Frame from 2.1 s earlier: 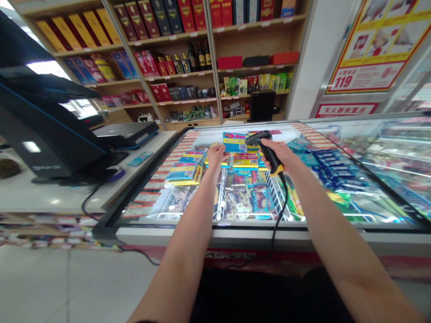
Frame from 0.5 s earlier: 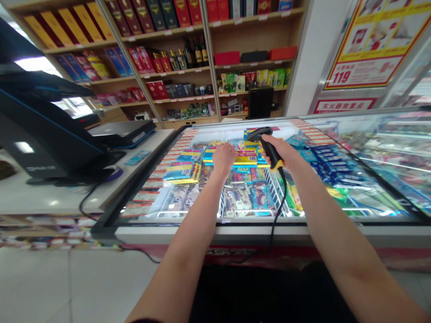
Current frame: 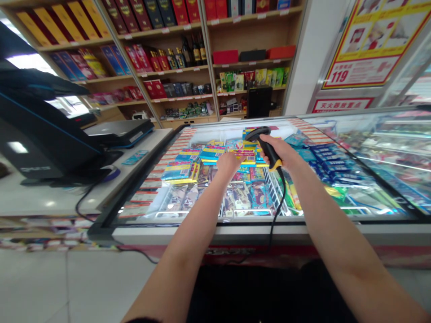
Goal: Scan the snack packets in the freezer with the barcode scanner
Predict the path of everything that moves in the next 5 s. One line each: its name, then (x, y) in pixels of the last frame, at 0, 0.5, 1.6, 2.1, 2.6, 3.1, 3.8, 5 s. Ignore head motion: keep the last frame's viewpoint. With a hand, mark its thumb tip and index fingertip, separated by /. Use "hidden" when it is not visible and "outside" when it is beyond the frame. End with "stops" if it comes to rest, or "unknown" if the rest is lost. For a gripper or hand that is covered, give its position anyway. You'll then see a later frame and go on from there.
yellow and pink snack packet: (244, 157) hidden (233, 140) (233, 140) (218, 142) (213, 148) (208, 149) (208, 149)

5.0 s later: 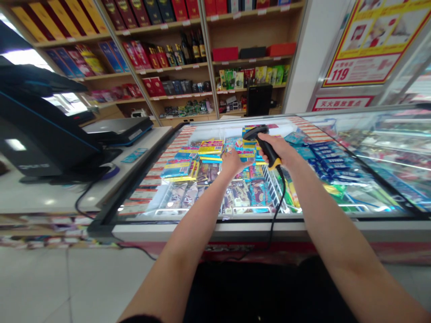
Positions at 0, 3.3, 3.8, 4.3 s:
black and yellow barcode scanner: (264, 142) (267, 140) (276, 136) (292, 135)
blue snack packet with yellow edges: (244, 156) (212, 144) stops
left hand: (251, 163)/(236, 151) (204, 146)/(203, 137) (247, 149)/(244, 141) (258, 162)/(254, 158)
right hand: (258, 133)/(258, 143) (262, 131)/(261, 141) (271, 125)/(270, 136) (289, 125)/(289, 130)

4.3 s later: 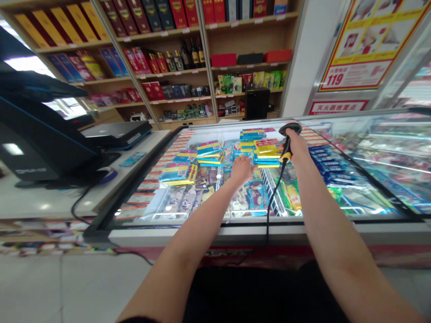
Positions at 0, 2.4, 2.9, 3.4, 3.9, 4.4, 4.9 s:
black and yellow barcode scanner: (289, 139) hidden (268, 145) stops
yellow and pink snack packet: (267, 145) (239, 139) (237, 138) (236, 139) (236, 141) stops
left hand: (255, 165)/(252, 162) (235, 145)/(231, 146) (232, 145)/(226, 146) (231, 145)/(225, 147) (229, 146)/(225, 146) stops

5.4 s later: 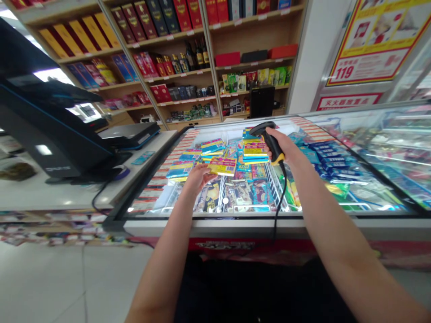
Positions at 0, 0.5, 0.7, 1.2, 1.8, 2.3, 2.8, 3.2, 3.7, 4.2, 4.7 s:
yellow and pink snack packet: (222, 166) (219, 170) (219, 165) (213, 159) (213, 159) (213, 159) (213, 159) (213, 159) (213, 159) hidden hidden
yellow and pink snack packet: (255, 147) (255, 147) (255, 147) (255, 147) (249, 148) (240, 138) (239, 138) (239, 138) (229, 146) (220, 157) (214, 158)
left hand: (213, 169)/(211, 164) (223, 179)/(219, 172) (223, 172)/(221, 167) (239, 152)/(234, 157) (242, 148)/(239, 150) (234, 143)/(232, 143) (233, 143)/(232, 144) (233, 144)/(232, 144) (219, 142)/(221, 144) (216, 155)/(212, 154) (234, 146)/(230, 147)
right hand: (267, 129)/(263, 140) (274, 128)/(270, 139) (273, 131)/(272, 143) (273, 132)/(273, 144) (272, 132)/(270, 143) (269, 136)/(269, 147) (268, 136)/(269, 148) (268, 136)/(268, 148) (270, 135)/(269, 146) stops

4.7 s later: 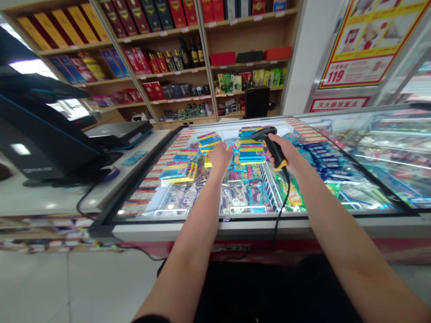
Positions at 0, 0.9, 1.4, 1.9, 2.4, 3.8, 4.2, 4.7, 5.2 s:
blue snack packet with yellow edges: (251, 153) (248, 150) (238, 140) (238, 141) (238, 141) hidden (217, 156) stops
left hand: (230, 147)/(226, 147) (239, 149)/(239, 152) (232, 144)/(231, 144) stops

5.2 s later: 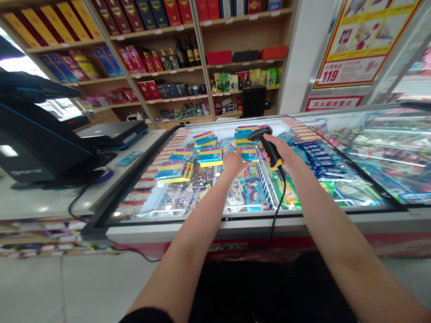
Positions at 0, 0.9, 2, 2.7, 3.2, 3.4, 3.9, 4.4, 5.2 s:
blue snack packet with yellow edges: (247, 153) (245, 151) (235, 143) (235, 142) (219, 141) (211, 147) (210, 154) stops
left hand: (250, 162)/(240, 150) (240, 154)/(236, 146) (230, 148)/(225, 144) (231, 147)/(226, 143) (211, 143)/(206, 138) (203, 146)/(199, 139) (205, 152)/(202, 144) (241, 149)/(239, 147) (250, 159)/(242, 152)

